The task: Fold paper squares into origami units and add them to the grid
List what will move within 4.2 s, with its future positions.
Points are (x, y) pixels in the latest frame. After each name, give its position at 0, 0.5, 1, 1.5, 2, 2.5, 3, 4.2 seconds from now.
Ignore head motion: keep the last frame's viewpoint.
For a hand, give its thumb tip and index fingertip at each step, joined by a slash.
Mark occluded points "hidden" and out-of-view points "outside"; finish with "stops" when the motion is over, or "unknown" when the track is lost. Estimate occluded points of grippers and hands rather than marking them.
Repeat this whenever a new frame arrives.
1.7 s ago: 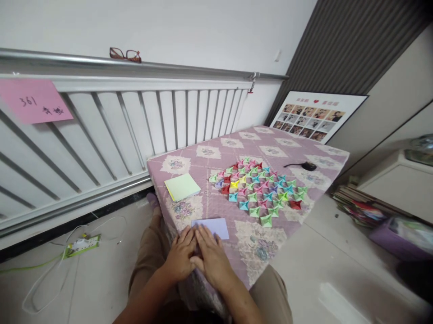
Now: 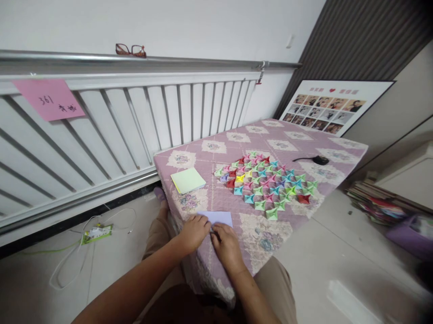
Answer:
lavender origami paper: (214, 220) (212, 224) (213, 231) (213, 225) stops
left hand: (208, 229)/(210, 227) (211, 242)/(212, 239) (200, 242)/(208, 235) (204, 230)/(202, 233) (207, 226)/(201, 231) (207, 227)/(201, 231) (206, 227)/(200, 230) (205, 230)/(211, 216)
right hand: (215, 234)/(211, 229) (219, 235)/(213, 235) (225, 241)/(216, 236) (220, 230)/(221, 235) (220, 228)/(224, 236) (219, 228)/(224, 236) (219, 229)/(224, 236) (218, 232)/(215, 220)

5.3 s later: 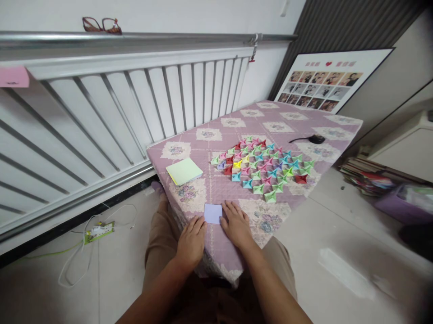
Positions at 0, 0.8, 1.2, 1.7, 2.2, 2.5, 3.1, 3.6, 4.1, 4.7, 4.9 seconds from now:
lavender origami paper: (213, 213) (215, 215) (222, 210) (219, 216) stops
left hand: (201, 233)/(207, 223) (199, 234)/(207, 223) (199, 235)/(208, 223) (203, 230)/(211, 223) (202, 224)/(203, 224) (201, 221)/(199, 223) (200, 219)/(197, 223) (199, 218)/(198, 218) (209, 226)/(216, 222) (195, 231)/(204, 223) (198, 229)/(203, 224)
right hand: (223, 218)/(222, 204) (224, 215)/(224, 213) (226, 218)/(228, 221) (218, 229)/(218, 231) (220, 227)/(221, 229) (218, 222)/(222, 228) (217, 219)/(223, 227) (217, 218)/(223, 226) (221, 219)/(221, 219) (222, 233)/(218, 226) (223, 233)/(219, 226)

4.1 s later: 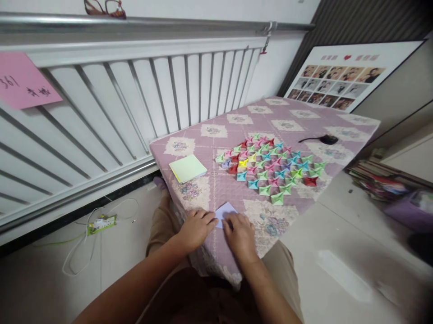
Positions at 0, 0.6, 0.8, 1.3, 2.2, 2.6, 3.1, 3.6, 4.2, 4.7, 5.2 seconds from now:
left hand: (212, 227)/(219, 222) (197, 231)/(207, 223) (201, 229)/(206, 224) (208, 224)/(208, 223) (213, 224)/(212, 222) (217, 217)/(214, 219) (206, 215)/(208, 210) (209, 227)/(215, 223) (210, 224)/(210, 223) (207, 217)/(203, 221) (205, 216)/(202, 219)
right hand: (225, 220)/(225, 220) (226, 235)/(222, 227) (227, 234)/(223, 227) (227, 232)/(226, 230) (226, 228)/(226, 229) (227, 228)/(226, 233) (227, 218)/(229, 222) (228, 221)/(228, 213) (226, 228)/(224, 227) (222, 219)/(227, 226) (222, 219)/(227, 225)

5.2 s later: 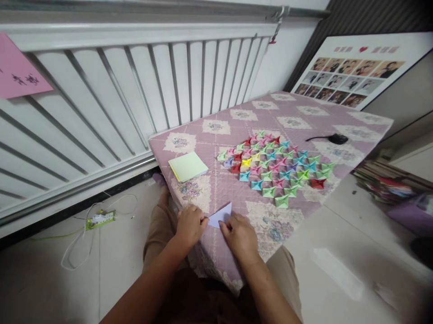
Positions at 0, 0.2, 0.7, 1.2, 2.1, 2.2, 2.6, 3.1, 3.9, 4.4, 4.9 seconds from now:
lavender origami paper: (221, 215) (220, 216) (221, 217) (221, 218) (225, 226) (223, 230) (214, 243) (208, 248) (200, 250) stops
left hand: (205, 218)/(201, 221) (204, 217)/(203, 217) (214, 237)/(215, 223) (207, 239)/(207, 221) (209, 245)/(210, 235) (214, 246)/(215, 243) (213, 252)/(213, 254) (202, 251)/(207, 245) (201, 259)/(205, 237) (197, 253)/(202, 243) (193, 248)/(198, 241)
right hand: (223, 222)/(228, 228) (223, 222)/(229, 228) (223, 222)/(229, 227) (228, 224)/(233, 213) (224, 238)/(221, 232) (221, 242)/(219, 238) (214, 250)/(212, 247) (233, 247)/(232, 238) (211, 262)/(209, 269) (211, 259)/(206, 261) (211, 258)/(212, 269)

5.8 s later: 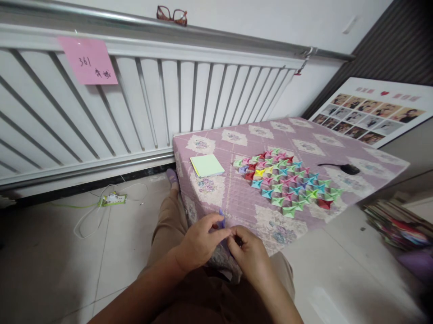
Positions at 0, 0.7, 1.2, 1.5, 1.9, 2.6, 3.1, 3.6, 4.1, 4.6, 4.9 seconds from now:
lavender origami paper: (221, 221) (226, 233) (229, 235) (230, 239) (226, 245) (231, 241) (238, 227) (237, 229) (236, 233) (235, 235) (233, 236)
left hand: (223, 235)/(229, 226) (220, 239)/(226, 239) (222, 246)/(222, 247) (221, 246)/(216, 247) (214, 244)/(214, 247) (217, 247)/(221, 253) (227, 233)/(224, 212) (230, 243)/(233, 241) (229, 243)/(229, 247) (229, 244)/(228, 247) (227, 239)/(229, 243)
right hand: (230, 234)/(227, 241) (233, 230)/(233, 237) (237, 232)/(233, 234) (239, 233)/(234, 227) (235, 243)/(226, 243) (234, 255)/(229, 256) (240, 236)/(236, 239) (240, 236)/(235, 237) (240, 230)/(239, 237) (241, 228)/(242, 236) (240, 226)/(244, 226)

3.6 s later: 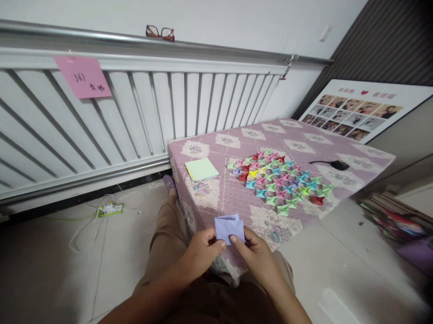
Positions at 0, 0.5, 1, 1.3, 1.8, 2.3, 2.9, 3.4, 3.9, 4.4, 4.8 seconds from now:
lavender origami paper: (229, 229) (229, 234) (228, 236) (226, 237) (225, 233) (222, 229) (220, 216) (219, 217) (224, 218) stops
left hand: (224, 244)/(227, 242) (223, 244)/(224, 248) (222, 245)/(223, 249) (221, 240)/(223, 244) (219, 245)/(218, 249) (217, 244)/(218, 245) (214, 217)/(213, 221) (216, 223)/(217, 223) (217, 223)/(214, 205) (222, 242)/(227, 225) (220, 243)/(225, 225)
right hand: (231, 236)/(228, 238) (231, 230)/(232, 237) (232, 228)/(235, 236) (231, 226)/(236, 226) (228, 222)/(230, 231) (224, 218)/(226, 226) (217, 222)/(217, 225) (226, 217)/(227, 225) (233, 219)/(231, 217) (235, 219)/(233, 215) (231, 219)/(230, 218)

